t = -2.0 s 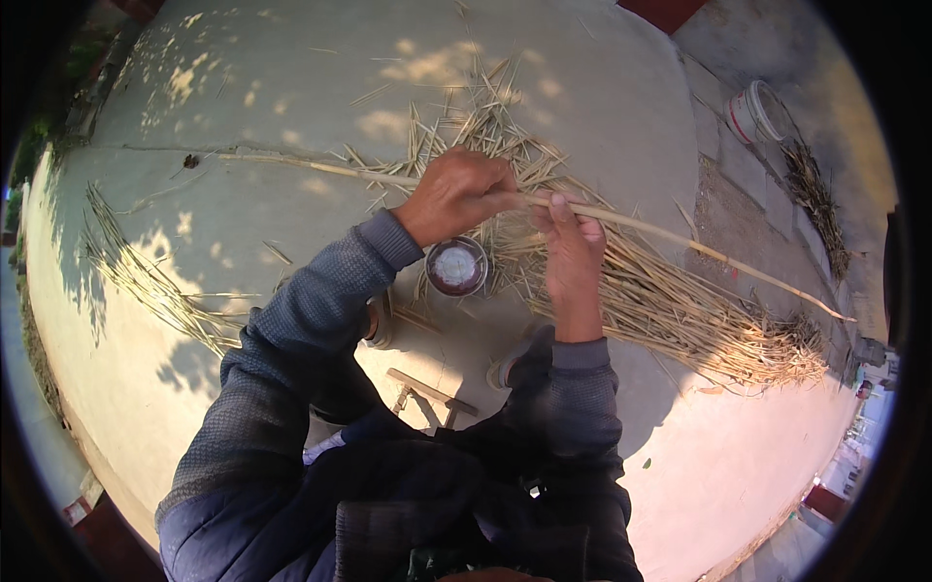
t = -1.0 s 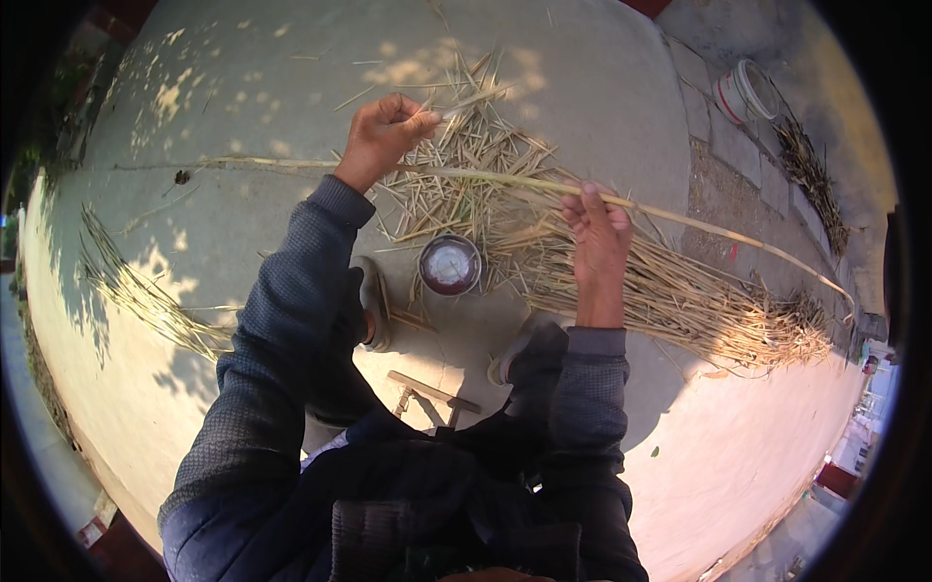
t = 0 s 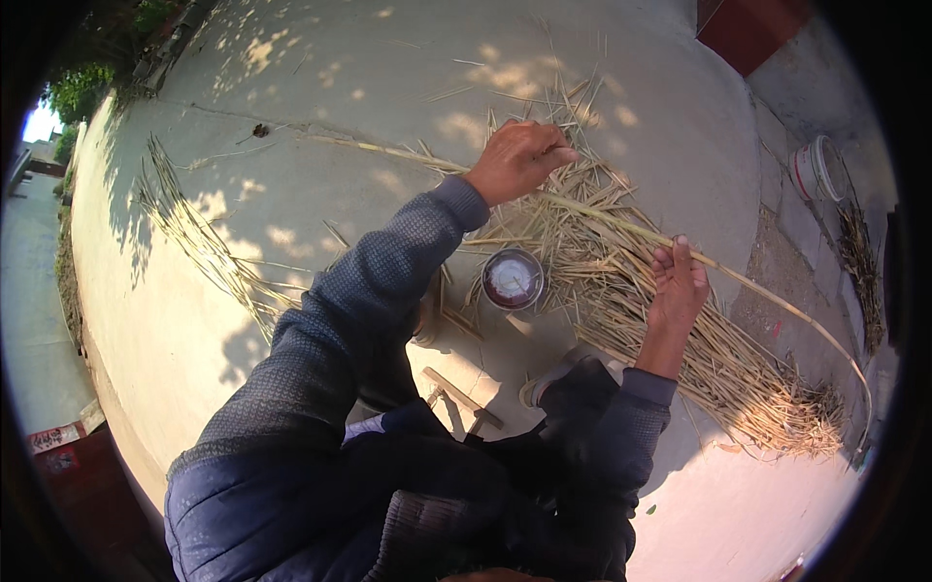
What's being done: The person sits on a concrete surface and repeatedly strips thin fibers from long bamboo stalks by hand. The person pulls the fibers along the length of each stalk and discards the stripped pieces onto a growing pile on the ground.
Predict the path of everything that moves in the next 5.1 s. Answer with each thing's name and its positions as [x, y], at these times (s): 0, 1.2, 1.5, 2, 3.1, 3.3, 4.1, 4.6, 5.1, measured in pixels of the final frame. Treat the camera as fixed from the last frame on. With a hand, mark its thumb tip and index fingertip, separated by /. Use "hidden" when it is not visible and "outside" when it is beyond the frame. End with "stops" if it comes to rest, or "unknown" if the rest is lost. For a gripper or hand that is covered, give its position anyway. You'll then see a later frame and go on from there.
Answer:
long thin bamboo stalk: [575, 207] [609, 226] [610, 217] [620, 224] [542, 185] [501, 166] [464, 195] [514, 146] [546, 174]
left hand: [576, 164]/[561, 152] [594, 190]/[588, 184] [566, 213]/[564, 198] [565, 209]/[563, 201] [483, 175]/[482, 167] [392, 145]/[393, 141] [333, 195]/[336, 193] [398, 113]/[397, 108] [444, 134]/[448, 128]
right hand: [681, 239]/[676, 241] [673, 241]/[666, 237] [686, 245]/[679, 244] [690, 247]/[684, 241] [659, 223]/[650, 222] [642, 211]/[631, 207] [608, 205]/[598, 202] [686, 260]/[674, 245] [661, 248]/[651, 233]

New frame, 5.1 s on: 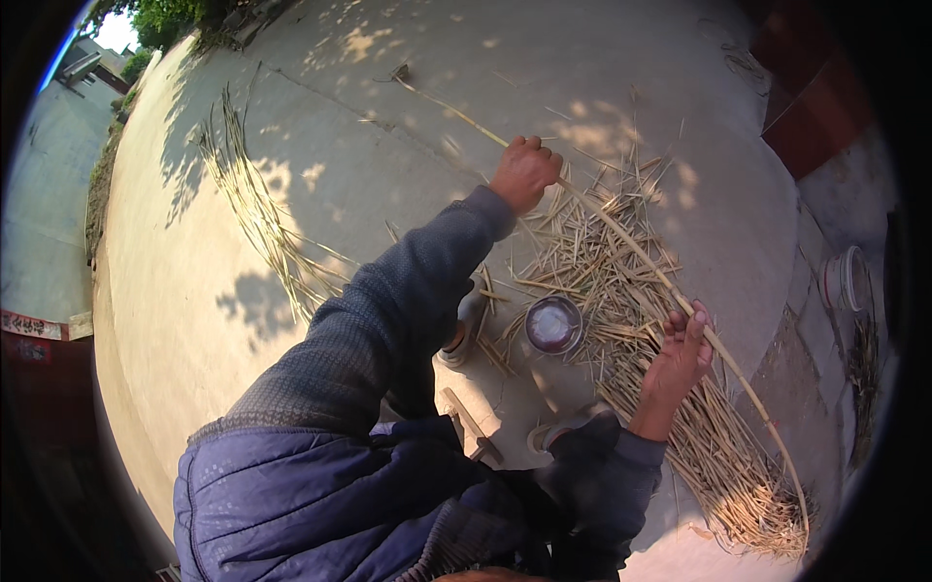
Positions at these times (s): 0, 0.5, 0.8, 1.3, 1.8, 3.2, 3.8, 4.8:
long thin bamboo stalk: [623, 234] [653, 257] [711, 372] [682, 306] [658, 282] [683, 289] [679, 292] [686, 300]
left hand: [540, 175]/[544, 171] [607, 239]/[611, 226] [731, 502]/[740, 485] [606, 237]/[610, 229] [625, 264]/[626, 253] [648, 247]/[647, 240] [639, 261]/[634, 254] [607, 244]/[606, 232]
right hand: [704, 318]/[697, 305] [785, 421]/[781, 401] unknown

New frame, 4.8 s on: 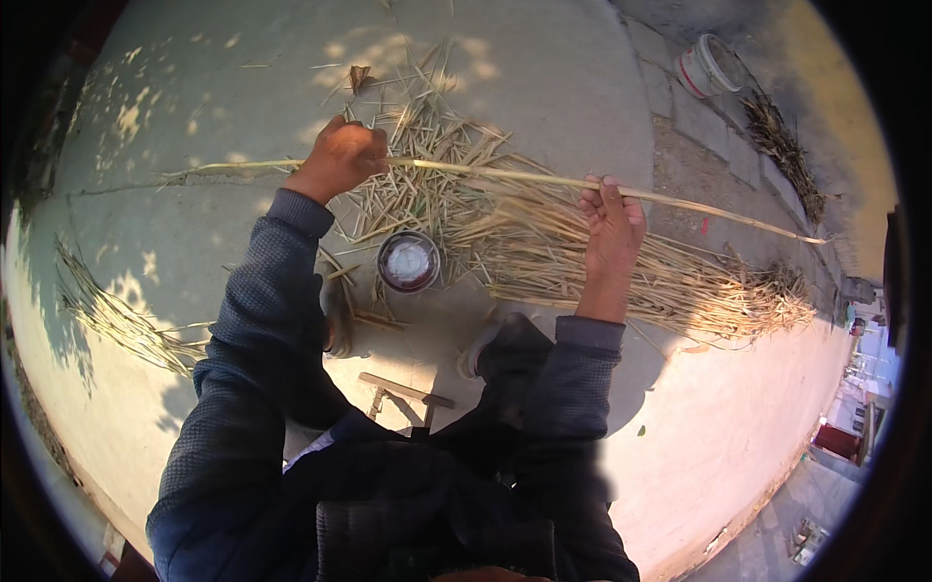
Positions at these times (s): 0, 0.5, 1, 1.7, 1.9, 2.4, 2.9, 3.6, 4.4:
long thin bamboo stalk: [502, 173] [487, 170] [470, 170] [452, 166] [456, 170] [456, 161] [442, 141] [478, 161] [466, 161]
left hand: [387, 169]/[377, 158] [437, 179]/[433, 173] [383, 123]/[372, 118] [373, 175]/[370, 165] [431, 178]/[428, 162] [429, 162]/[420, 160] [417, 152]/[405, 141] [447, 160]/[448, 149] [416, 168]/[413, 157]
right hand: [604, 180]/[599, 176] [567, 173]/[567, 164] [569, 178]/[568, 169] [583, 171]/[577, 170] [550, 168]/[546, 166] [578, 168]/[571, 164] [518, 175]/[526, 172] [534, 164]/[532, 164] [565, 175]/[563, 170]

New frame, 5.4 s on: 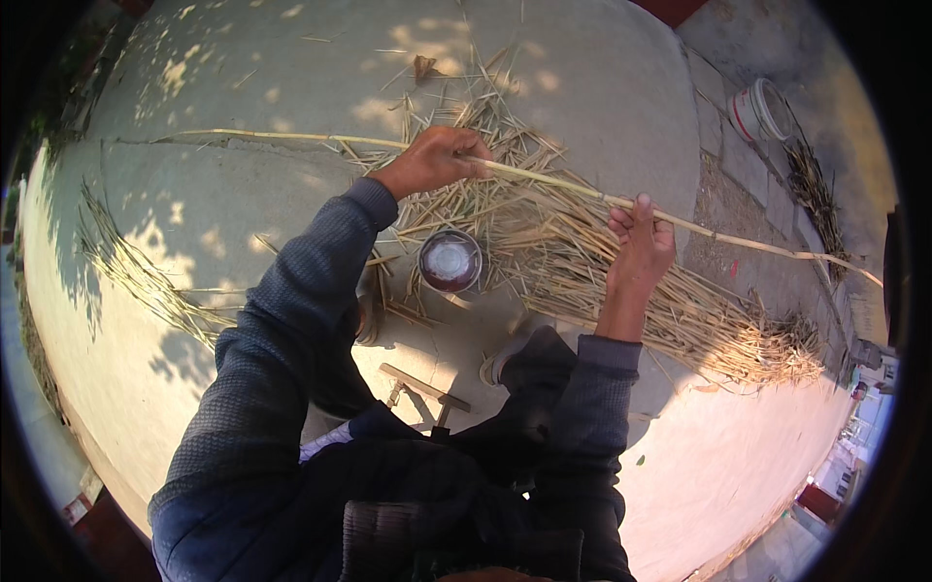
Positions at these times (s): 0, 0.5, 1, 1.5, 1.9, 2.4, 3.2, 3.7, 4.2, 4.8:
long thin bamboo stalk: [532, 175] [529, 184] [519, 183] [506, 173] [489, 173] [514, 178] [523, 184] [508, 187] [498, 198] [496, 191]
left hand: [487, 169]/[483, 159] [515, 169]/[507, 158] [513, 201]/[504, 181] [495, 139]/[479, 136] [436, 89]/[423, 87] [487, 176]/[484, 175] [507, 197]/[501, 184] [524, 203]/[519, 185] [497, 155]/[485, 170] [466, 156]/[460, 160]
right hand: [645, 198]/[639, 200] [587, 182]/[581, 188] [590, 184]/[587, 188] [587, 182]/[577, 193] [598, 187]/[588, 199] [602, 187]/[597, 186] [568, 184]/[564, 182] [586, 187]/[576, 186] [590, 191]/[584, 189] [614, 192]/[607, 189]

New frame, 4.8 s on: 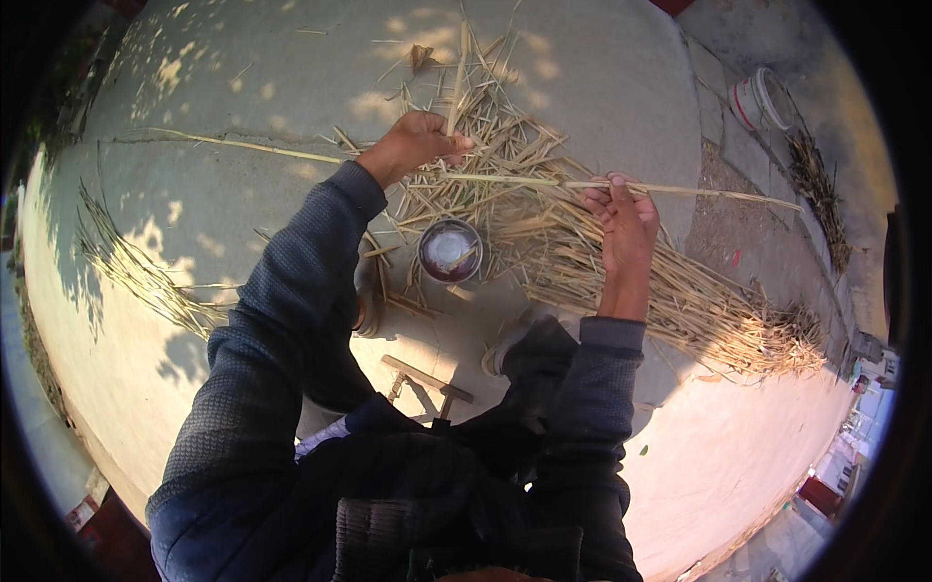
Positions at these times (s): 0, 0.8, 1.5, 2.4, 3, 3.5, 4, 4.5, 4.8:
long thin bamboo stalk: [495, 179] [480, 173] [468, 166] [449, 163] [481, 185] [489, 173] [495, 173] [483, 186] [489, 179]
left hand: [464, 144]/[458, 149] [468, 177]/[455, 176] [514, 191]/[503, 172] [504, 189]/[520, 177] [488, 134]/[476, 122] [519, 176]/[516, 178] [507, 161]/[506, 168] [487, 136]/[471, 131] [508, 188]/[500, 181]
right hand: [616, 179]/[609, 176] [610, 181]/[601, 187] [569, 169]/[560, 174] [581, 170]/[571, 181] [604, 171]/[593, 170] [623, 174]/[605, 171] [634, 183]/[614, 181] [639, 185]/[621, 182] [627, 176]/[615, 175]

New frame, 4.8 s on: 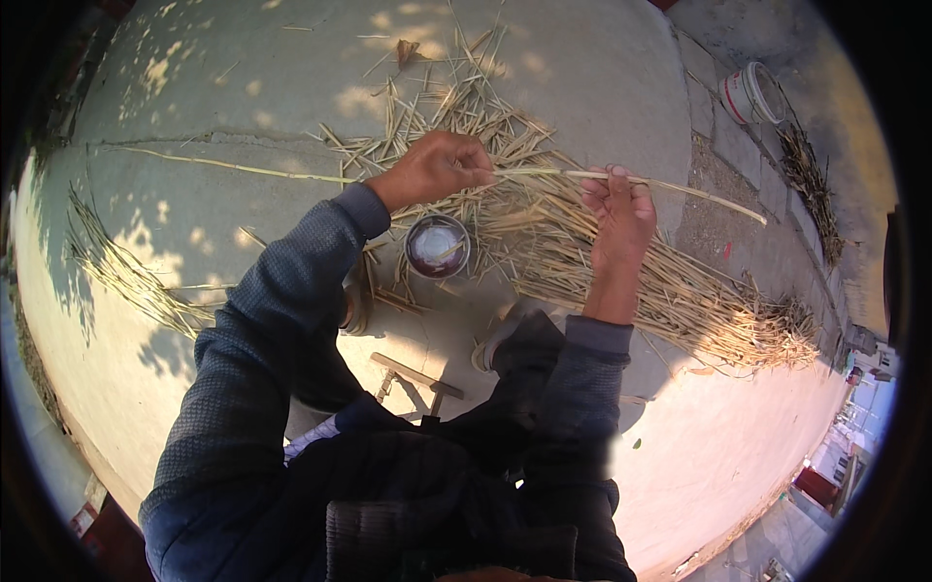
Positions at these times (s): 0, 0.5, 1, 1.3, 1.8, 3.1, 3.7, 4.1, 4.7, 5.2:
long thin bamboo stalk: [473, 173] [486, 183] [468, 178] [464, 182] [429, 168] [405, 188] [412, 197] [410, 183] [375, 177] [354, 144]
left hand: [493, 182]/[485, 175] [483, 141]/[476, 143] [486, 144]/[475, 143] [481, 137]/[466, 124] [432, 180]/[418, 174] [489, 198]/[476, 176] [465, 114]/[451, 108] [504, 182]/[493, 173] [524, 180]/[518, 175] [464, 82]/[461, 96]
right hand: [614, 169]/[602, 168] [560, 171]/[558, 169] [525, 177]/[523, 173] [526, 167]/[519, 167] [605, 170]/[596, 180] [595, 169]/[586, 182] [590, 167]/[585, 178] [588, 161]/[581, 165] [583, 170]/[559, 168] [566, 171]/[546, 168]

